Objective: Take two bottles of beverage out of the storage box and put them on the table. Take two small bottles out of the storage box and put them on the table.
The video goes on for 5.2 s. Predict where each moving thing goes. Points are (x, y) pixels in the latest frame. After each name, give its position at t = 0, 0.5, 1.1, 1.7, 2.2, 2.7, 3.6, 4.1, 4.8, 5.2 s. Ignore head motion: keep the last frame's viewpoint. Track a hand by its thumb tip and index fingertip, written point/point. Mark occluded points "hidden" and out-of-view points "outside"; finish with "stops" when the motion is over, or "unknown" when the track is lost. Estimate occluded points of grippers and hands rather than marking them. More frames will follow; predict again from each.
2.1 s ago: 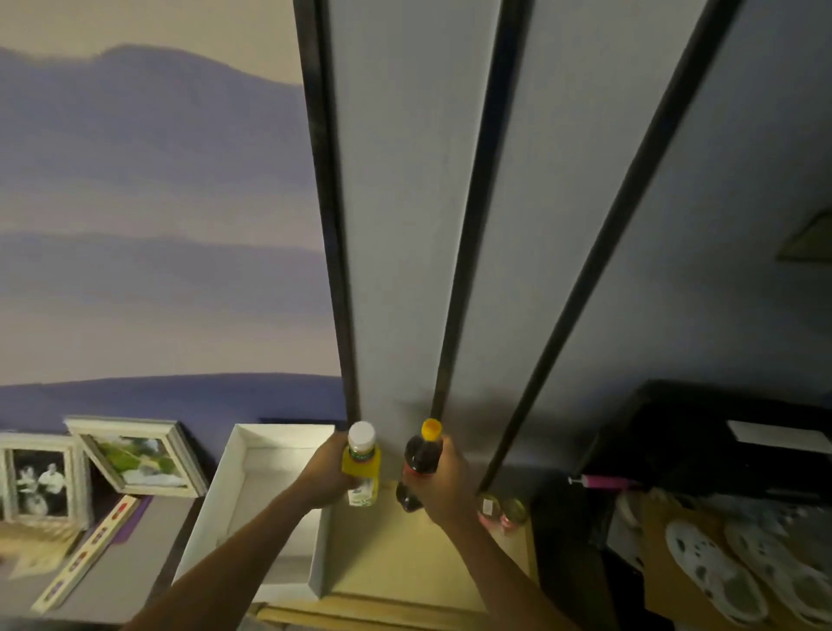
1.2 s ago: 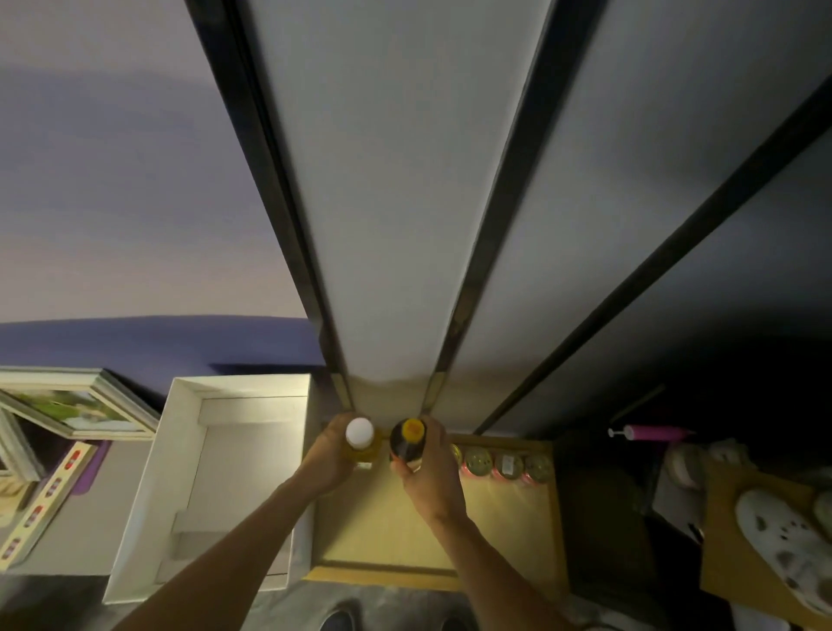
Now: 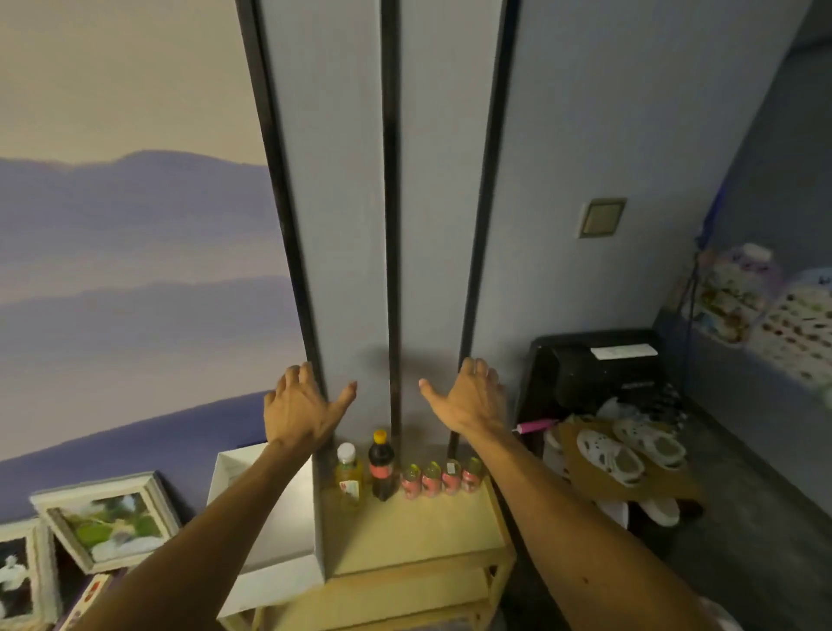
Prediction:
small white bottle with green label: hidden hidden outside outside outside outside outside outside (456, 418) (354, 457)
small white bottle with green label: hidden hidden outside outside outside outside outside outside (547, 417) (420, 447)
left hand: (356, 377)/(308, 364) (527, 479)/(478, 428) outside outside outside outside outside outside/(831, 620) (477, 441)/(452, 421) (375, 473)/(352, 460)
right hand: (420, 377)/(470, 357) (632, 545)/(719, 554) outside outside outside outside outside outside (531, 399)/(542, 402) (405, 435)/(415, 437)

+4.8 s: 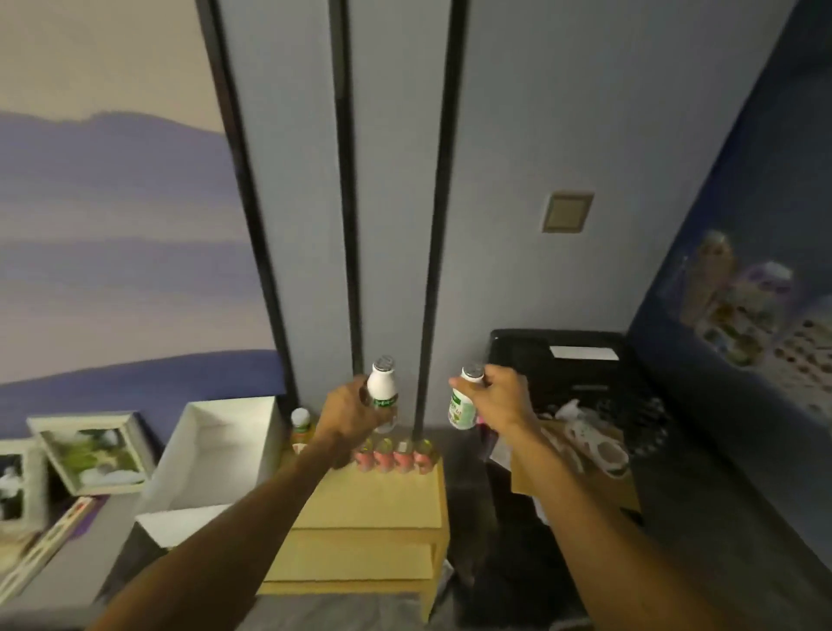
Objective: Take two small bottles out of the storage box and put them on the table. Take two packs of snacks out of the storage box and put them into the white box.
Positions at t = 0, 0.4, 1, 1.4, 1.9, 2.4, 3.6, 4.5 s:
small white bottle with green label: (382, 390) (293, 418) (296, 479) (298, 482) (306, 476) stops
small white bottle with green label: (464, 398) (352, 415) (329, 463) (325, 467) stops
left hand: (395, 413)/(378, 392) (309, 434)/(291, 420) (309, 493)/(298, 481) (307, 498)/(298, 482) (305, 466)/(285, 450) (284, 382)/(241, 375) outside outside
right hand: (449, 379)/(463, 384) (339, 402)/(351, 405) (315, 464)/(326, 465) (309, 467)/(322, 460) (313, 451)/(330, 433) (343, 379)/(388, 356) outside outside

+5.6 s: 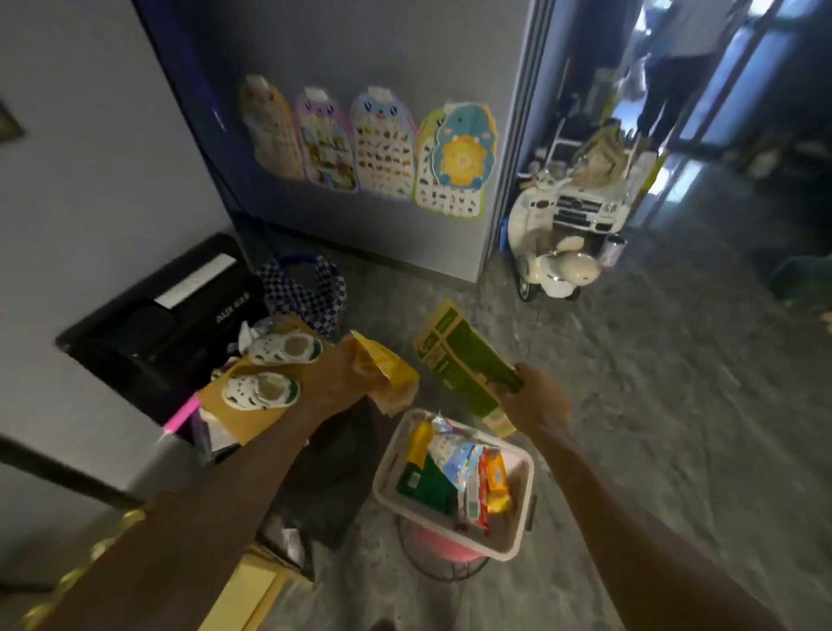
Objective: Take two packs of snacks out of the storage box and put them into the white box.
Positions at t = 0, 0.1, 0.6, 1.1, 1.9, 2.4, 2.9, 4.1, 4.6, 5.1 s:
yellow and clear snack bag: (385, 373) (361, 356) outside hidden outside outside outside outside stops
green and cream snack pack: (468, 366) (448, 339) (147, 337) outside outside outside outside outside stops
left hand: (388, 370)/(359, 357) (370, 363)/(337, 334) outside unknown
right hand: (489, 382)/(502, 378) (475, 357)/(486, 357) (187, 347)/(220, 330) outside outside outside outside outside (332, 592)/(408, 539) (488, 477)/(528, 470)

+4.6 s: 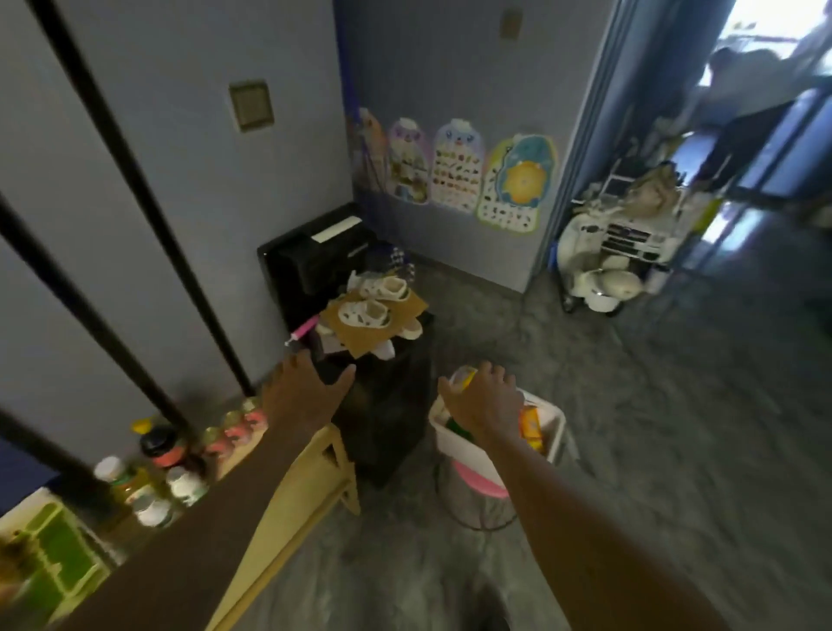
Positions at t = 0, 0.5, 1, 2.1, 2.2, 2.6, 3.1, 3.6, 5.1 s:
yellow and clear snack bag: (464, 379) (464, 379) (464, 379) (480, 288) (477, 266) (418, 192) (46, 308) outside outside
blue and white snack bag: (496, 400) (496, 400) (496, 400) (531, 293) (533, 269) (486, 175) (205, 247) outside outside
left hand: (356, 362)/(310, 353) (494, 357)/(457, 352) (487, 394)/(462, 369) (487, 288)/(477, 274) (486, 267)/(472, 251) (429, 188)/(401, 178) (72, 297)/(19, 295) outside outside
right hand: (440, 375)/(482, 370) (532, 376)/(562, 384) (487, 405)/(518, 386) (532, 310)/(551, 300) (534, 288)/(554, 277) (489, 194)/(510, 173) (224, 271)/(247, 246) outside (44, 609)/(56, 565)

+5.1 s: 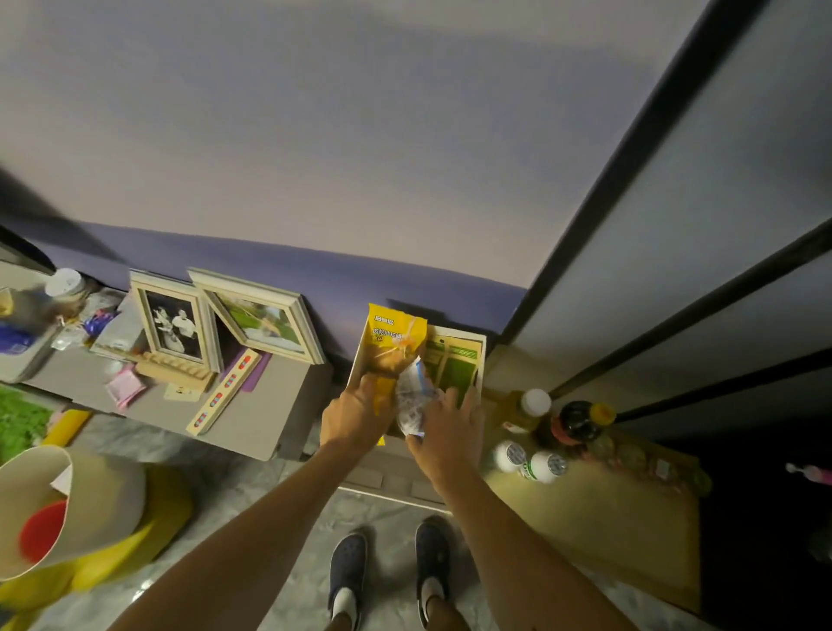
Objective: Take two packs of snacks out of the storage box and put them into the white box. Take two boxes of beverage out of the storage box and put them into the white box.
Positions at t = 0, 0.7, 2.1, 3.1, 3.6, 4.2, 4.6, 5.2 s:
blue and white snack bag: (416, 397) (428, 414) stops
left hand: (393, 391)/(378, 388) (328, 332)/(258, 269) outside outside outside outside unknown
right hand: (408, 431)/(434, 402) (488, 365)/(585, 336) outside outside outside outside unknown

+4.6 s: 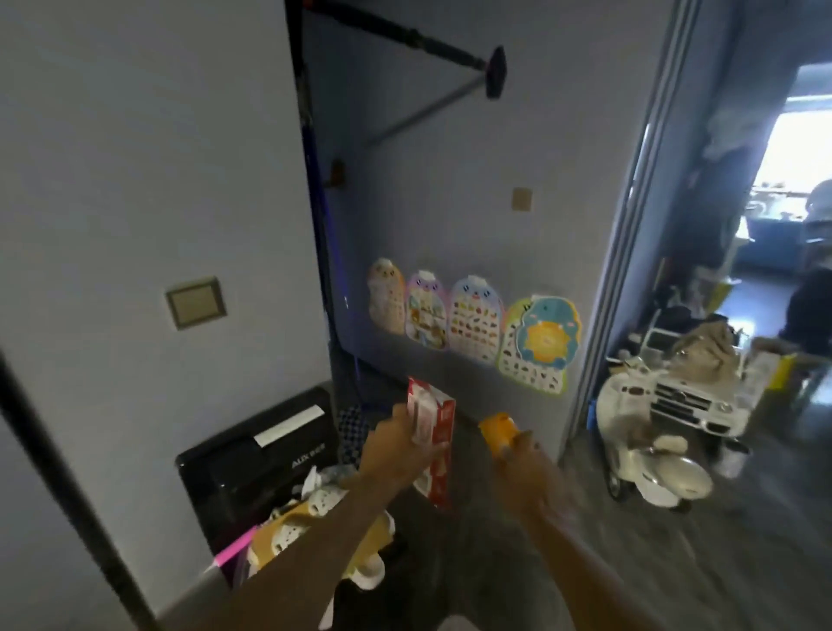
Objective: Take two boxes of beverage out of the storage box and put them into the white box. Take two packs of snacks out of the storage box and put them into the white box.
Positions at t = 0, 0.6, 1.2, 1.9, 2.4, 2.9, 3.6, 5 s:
red and white snack pack: (430, 438) outside hidden outside outside outside outside hidden
small orange snack pack: (499, 435) (152, 502) outside outside outside outside outside hidden
left hand: (451, 437)/(412, 415) (3, 600)/outside unknown
right hand: (498, 452)/(515, 450) (157, 533)/(189, 484) outside outside outside outside outside outside

